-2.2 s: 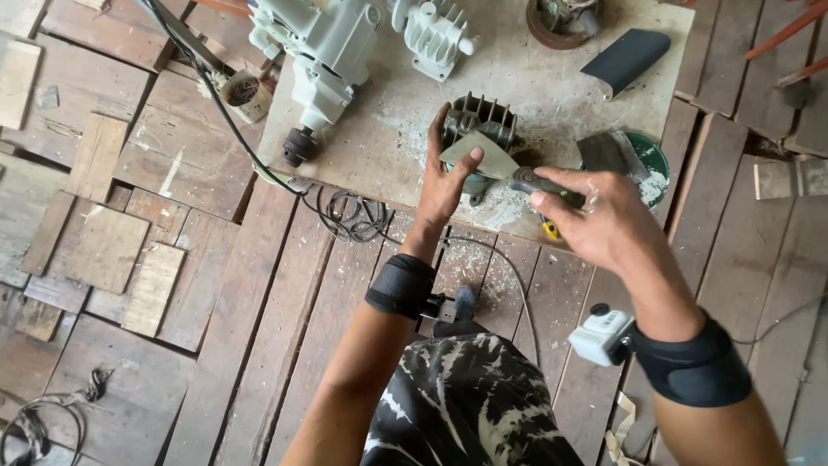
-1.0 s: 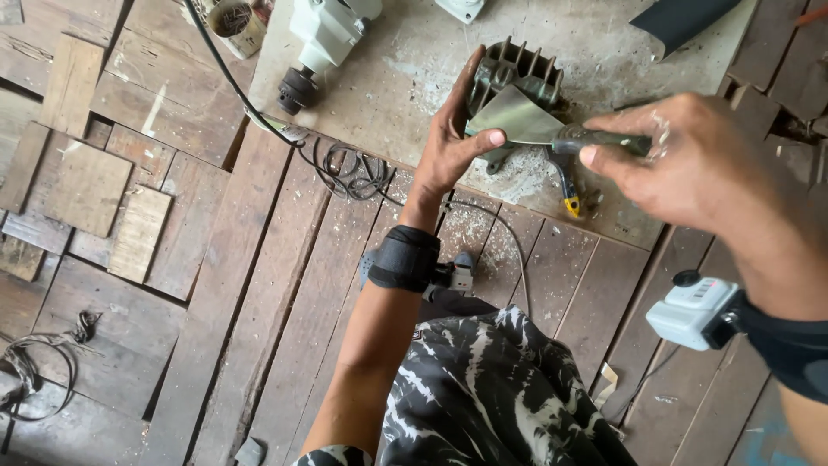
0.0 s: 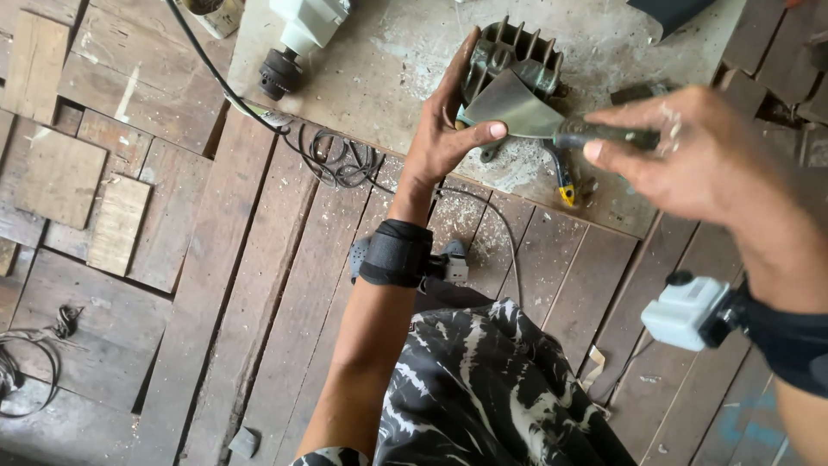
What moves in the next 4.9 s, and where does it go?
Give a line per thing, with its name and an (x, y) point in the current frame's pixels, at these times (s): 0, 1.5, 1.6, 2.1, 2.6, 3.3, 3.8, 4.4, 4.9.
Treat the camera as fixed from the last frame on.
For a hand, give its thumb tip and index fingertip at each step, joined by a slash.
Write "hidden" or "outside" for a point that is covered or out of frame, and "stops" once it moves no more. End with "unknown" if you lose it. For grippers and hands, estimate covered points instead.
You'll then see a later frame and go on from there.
putty knife with green-grey handle: (559, 129) (647, 15) (645, 13) (643, 8) (636, 11) (640, 18) (615, 16) (614, 32) (602, 37)
left hand: (503, 137)/(471, 38) (554, 134)/(480, 16) (554, 128)/(480, 15) (556, 132)/(481, 19) (560, 127)/(480, 15) (560, 128)/(484, 15) (543, 121)/(477, 15) (552, 132)/(485, 28) (550, 132)/(489, 37)
right hand: (594, 157)/(593, 136) (572, 32)/(582, 30) (574, 29)/(582, 29) (570, 28)/(579, 32) (566, 31)/(578, 37) (568, 33)/(579, 38) (551, 32)/(559, 33) (556, 43)/(556, 44) (549, 51)/(547, 53)

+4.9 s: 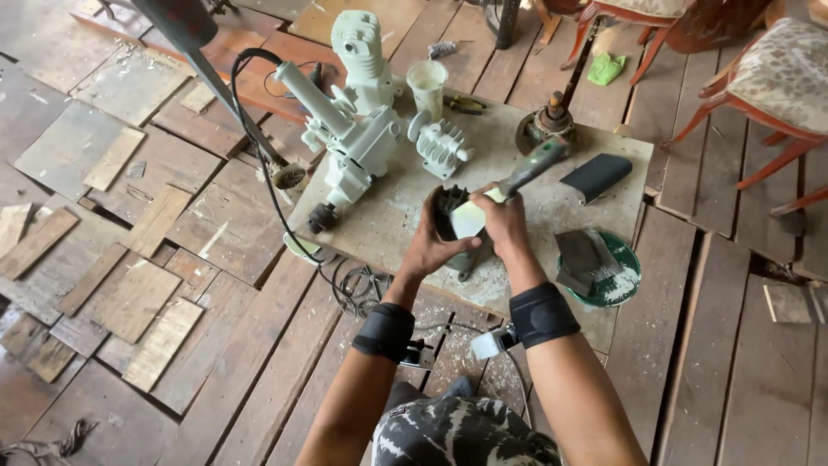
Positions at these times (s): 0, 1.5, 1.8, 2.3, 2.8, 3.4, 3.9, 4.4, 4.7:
putty knife with green-grey handle: (506, 189) (532, 239) (533, 240) (536, 253) (544, 258) (542, 258) (546, 244) (500, 213) (507, 191)
dark finned metal compressor part: (455, 215) (477, 226) (476, 225) (481, 226) (483, 226) (483, 224) (484, 225) (468, 223) (464, 221)
left hand: (477, 244)/(437, 187) (482, 250)/(459, 197) (469, 273)/(460, 194) (462, 272)/(461, 197) (461, 268)/(464, 197) (462, 268)/(465, 194) (462, 262)/(466, 195) (470, 277)/(459, 196) (473, 267)/(453, 192)
right hand: (473, 195)/(474, 197) (503, 226)/(514, 227) (504, 226)/(510, 231) (509, 234)/(542, 240) (514, 238)/(556, 255) (515, 240)/(555, 253) (515, 231)/(548, 236) (473, 209)/(480, 214) (481, 200)/(487, 199)

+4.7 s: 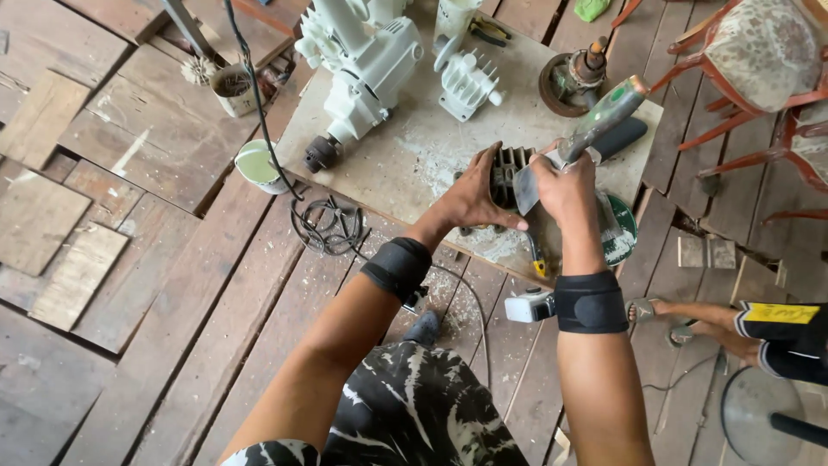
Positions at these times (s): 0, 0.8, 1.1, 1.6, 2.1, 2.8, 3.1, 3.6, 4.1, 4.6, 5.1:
putty knife with green-grey handle: (569, 149) (579, 179) (574, 172) (588, 195) (588, 195) (583, 199) (580, 199) (583, 197) (582, 193) (590, 188) (595, 186)
dark finned metal compressor part: (511, 179) (516, 176) (515, 176) (523, 176) (523, 178) (523, 178) (519, 180) (519, 177) (517, 174) (524, 174) (526, 169)
right hand: (537, 157)/(542, 156) (540, 172)/(546, 177) (542, 168)/(546, 172) (554, 181)/(592, 190) (553, 182)/(554, 184) (551, 184)/(578, 182) (547, 185)/(568, 184) (550, 184)/(584, 181) (553, 179)/(588, 185) (556, 177)/(563, 176) (563, 172)/(563, 177)

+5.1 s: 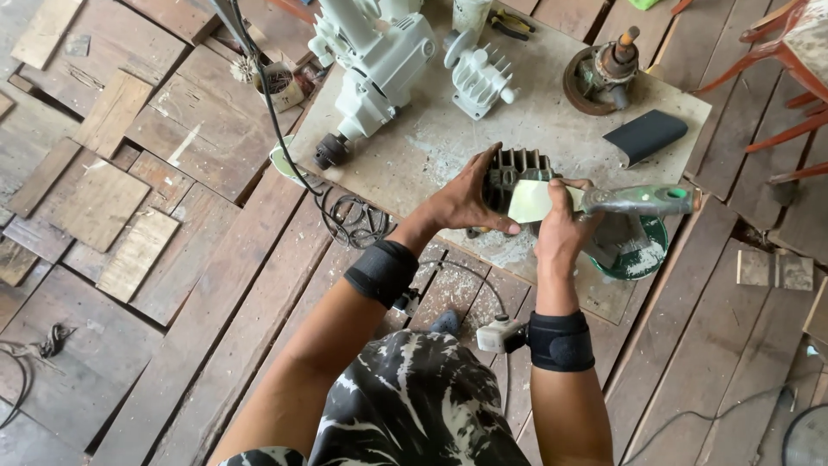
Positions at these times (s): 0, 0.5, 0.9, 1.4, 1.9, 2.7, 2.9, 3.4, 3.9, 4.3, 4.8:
putty knife with green-grey handle: (593, 201) (588, 183) (589, 176) (591, 170) (591, 173) (590, 170) (587, 171) (586, 183) (587, 177) (592, 173) (583, 193)
left hand: (514, 237)/(496, 143) (514, 236)/(493, 143) (516, 233)/(490, 139) (521, 226)/(489, 136) stops
right hand: (556, 183)/(558, 189) (548, 168)/(562, 163) (575, 158)/(557, 168) (585, 146)/(572, 157) (580, 149)/(566, 166) (575, 148)/(562, 163) (577, 151)/(565, 162) (579, 162)/(566, 172) (578, 155)/(567, 172) (582, 150)/(567, 165) (585, 170)/(567, 176)

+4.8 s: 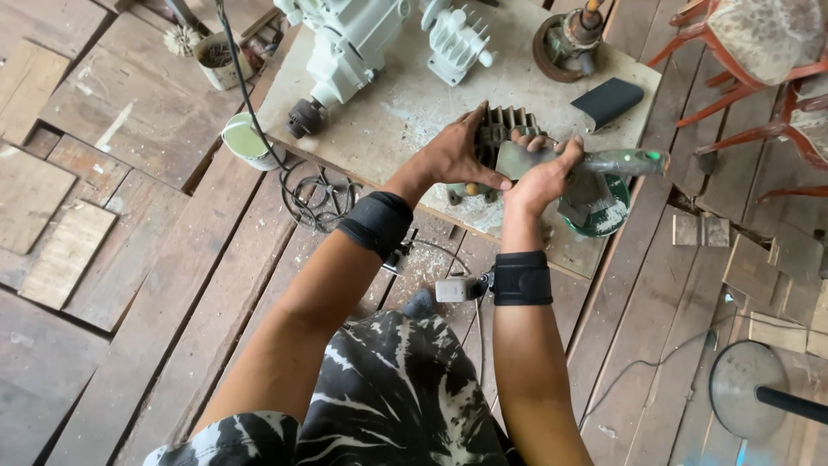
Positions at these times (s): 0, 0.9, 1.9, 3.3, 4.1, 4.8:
putty knife with green-grey handle: (577, 160) (582, 138) (582, 151) (589, 159) (590, 133) (581, 140)
right hand: (581, 138)/(561, 145) (574, 118)/(560, 133) (580, 127)/(565, 142) (588, 137)/(569, 148) (573, 114)/(561, 129) (572, 120)/(562, 137)

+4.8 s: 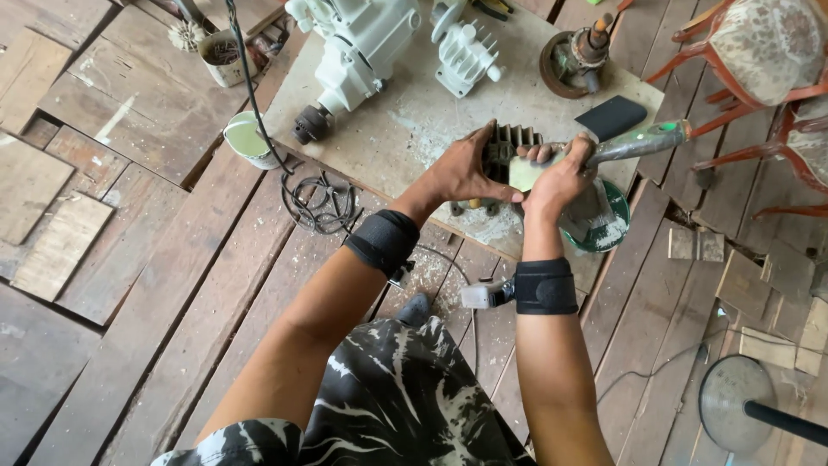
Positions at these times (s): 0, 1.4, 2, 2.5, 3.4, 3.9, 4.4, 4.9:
putty knife with green-grey handle: (591, 155) (585, 156) (587, 160) (581, 166) (580, 166) (582, 171) (578, 179) (575, 177)
left hand: (515, 203)/(487, 118) (498, 204)/(491, 109) (489, 201)/(493, 112) (490, 198)/(493, 111) (505, 208)/(491, 112) stops
right hand: (583, 135)/(572, 152) (553, 144)/(571, 143) (557, 148)/(577, 151) (553, 152)/(575, 156) (551, 151)/(561, 144) (557, 158)/(572, 154) stops

